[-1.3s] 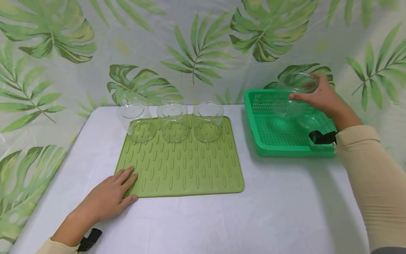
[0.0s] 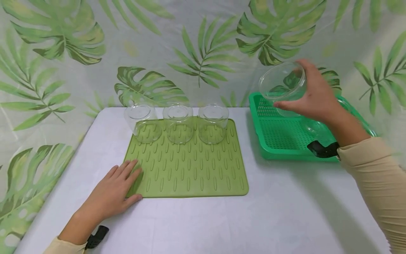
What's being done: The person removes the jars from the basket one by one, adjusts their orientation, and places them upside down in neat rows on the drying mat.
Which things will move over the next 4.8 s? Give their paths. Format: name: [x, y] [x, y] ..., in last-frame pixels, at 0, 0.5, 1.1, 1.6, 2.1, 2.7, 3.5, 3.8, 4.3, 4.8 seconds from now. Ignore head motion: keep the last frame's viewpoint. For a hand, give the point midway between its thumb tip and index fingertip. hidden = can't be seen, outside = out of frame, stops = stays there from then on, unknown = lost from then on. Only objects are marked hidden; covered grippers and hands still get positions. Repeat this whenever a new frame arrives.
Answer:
clear plastic jar: [285, 89] [260, 98] [226, 126] [216, 137] [212, 143] [208, 156] [205, 161] [204, 162] [204, 164] [205, 159]
left hand: [145, 181] [146, 171] [157, 157] [169, 150] [187, 151] [203, 162] [202, 164] [200, 164] [196, 165] [186, 158]
right hand: [285, 82] [262, 98] [228, 126] [216, 137] [209, 144] [205, 157] [205, 158] [206, 160] [209, 162] [216, 155]

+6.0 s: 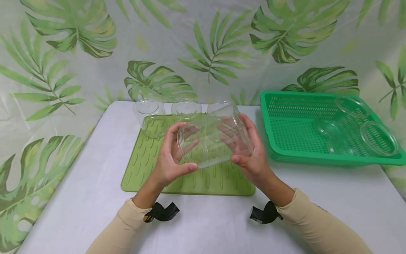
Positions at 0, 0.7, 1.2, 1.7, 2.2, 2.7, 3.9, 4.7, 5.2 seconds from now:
clear plastic jar: [214, 139] [219, 139] [213, 134] [190, 141] [170, 141] [158, 145] [148, 146] [145, 147] [144, 147]
left hand: [196, 142] [176, 163] [141, 178] [141, 181] [142, 182] [141, 183] stops
right hand: [238, 132] [238, 129] [226, 127] [196, 134] [176, 135] [163, 138] [154, 137] stops

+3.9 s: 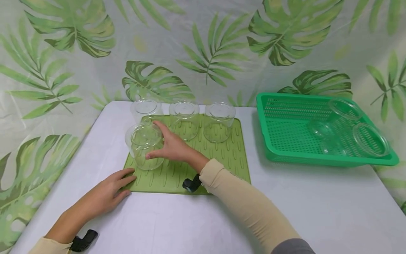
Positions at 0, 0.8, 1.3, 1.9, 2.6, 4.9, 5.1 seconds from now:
clear plastic jar: [355, 142] [355, 142] [355, 142] [355, 142] [355, 142] hidden [347, 138]
right hand: [152, 137] [149, 137] [149, 138] [172, 135] [271, 127] unknown

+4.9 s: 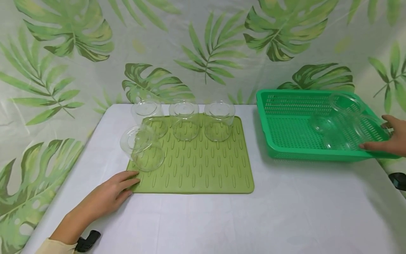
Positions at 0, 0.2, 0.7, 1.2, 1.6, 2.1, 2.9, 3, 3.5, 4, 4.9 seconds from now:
clear plastic jar: hidden [350, 132] [340, 133] [337, 133] [347, 130] [353, 125] [352, 121] [349, 121] [335, 109] [309, 103] [273, 100]

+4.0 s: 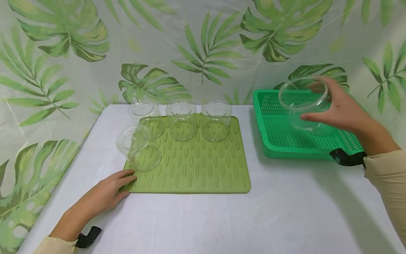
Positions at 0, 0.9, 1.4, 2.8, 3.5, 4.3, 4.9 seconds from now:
clear plastic jar: [304, 103] [269, 100] [240, 107] [212, 131] [217, 131] [214, 138] [213, 142]
left hand: [138, 184] [138, 184] [137, 183] [165, 176] [207, 134] [217, 139] [216, 142]
right hand: [307, 98] [272, 96] [244, 106] [215, 130] [222, 133] [216, 141] [215, 144]

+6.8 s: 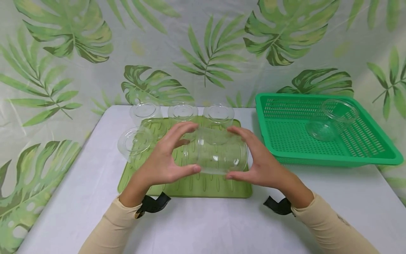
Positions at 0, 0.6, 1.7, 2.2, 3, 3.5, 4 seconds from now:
clear plastic jar: [217, 151] [221, 142] [247, 143] [269, 143] [258, 147] [237, 151] [214, 152]
left hand: [202, 146] [199, 135] [190, 152] [149, 157] [115, 167] [126, 175] [131, 180]
right hand: [230, 152] [245, 135] [266, 140] [282, 144] [269, 147] [243, 150] [216, 150]

